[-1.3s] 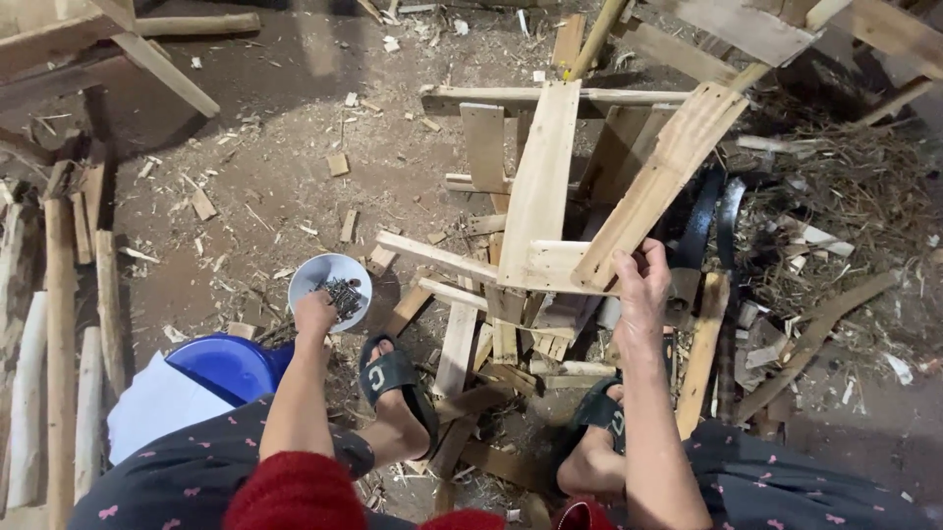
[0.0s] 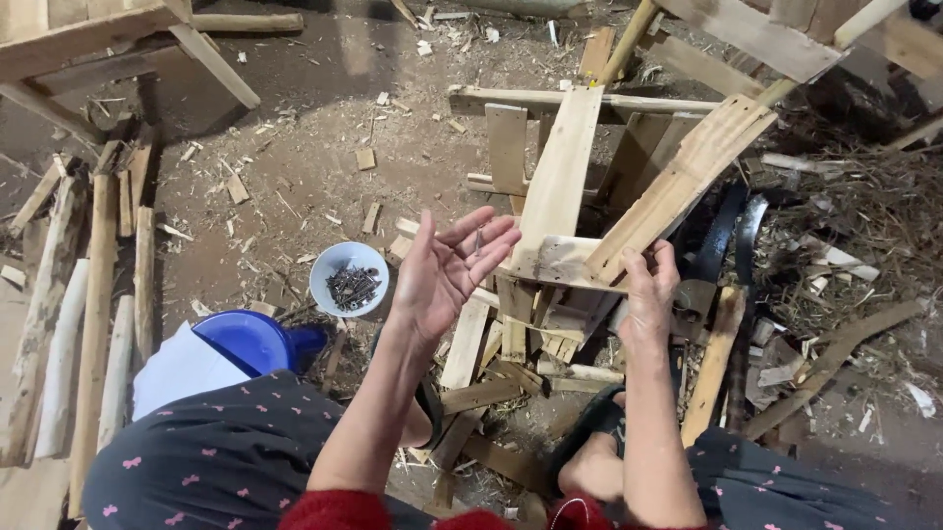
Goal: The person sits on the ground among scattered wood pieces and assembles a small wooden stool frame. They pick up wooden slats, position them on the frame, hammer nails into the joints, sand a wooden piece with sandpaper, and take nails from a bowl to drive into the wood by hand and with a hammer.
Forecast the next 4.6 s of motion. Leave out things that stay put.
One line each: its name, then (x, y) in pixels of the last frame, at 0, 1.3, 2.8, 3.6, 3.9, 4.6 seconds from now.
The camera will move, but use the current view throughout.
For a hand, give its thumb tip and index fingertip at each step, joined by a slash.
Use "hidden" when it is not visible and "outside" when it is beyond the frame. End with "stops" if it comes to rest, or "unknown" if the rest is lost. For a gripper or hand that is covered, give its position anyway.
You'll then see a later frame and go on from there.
light brown wooden slat: (682, 188) (651, 191) (636, 188) (632, 179) stops
small metal nail: (479, 240) hidden hidden (589, 251) stops
left hand: (423, 208)/(488, 210) (328, 271)/(337, 279) (504, 220)/(495, 213) (590, 256)/(587, 254) stops
right hand: (621, 252)/(633, 243) (622, 252)/(621, 240) (615, 239)/(610, 237) stops

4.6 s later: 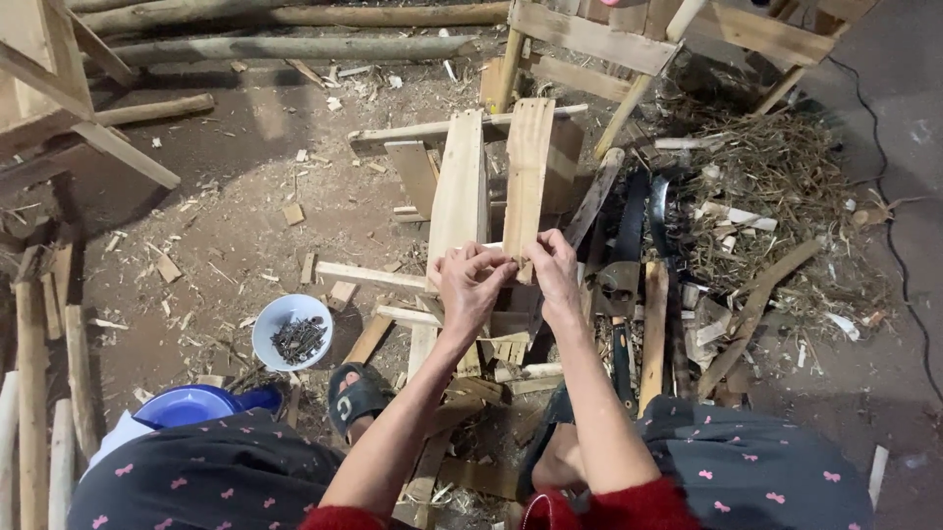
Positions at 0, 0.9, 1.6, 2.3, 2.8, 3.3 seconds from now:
black-handled hatchet hammer: (620, 324) (620, 324) (620, 324) (620, 324) (639, 339) (642, 333)
left hand: (515, 265)/(514, 263) (519, 271)/(516, 266) (523, 272)/(517, 270) (528, 278)/(521, 277) stops
right hand: (529, 247)/(529, 241) (522, 231)/(528, 241) (525, 234)/(533, 244) (697, 326)/(700, 327) (619, 397)/(635, 379) (616, 371)/(629, 372)

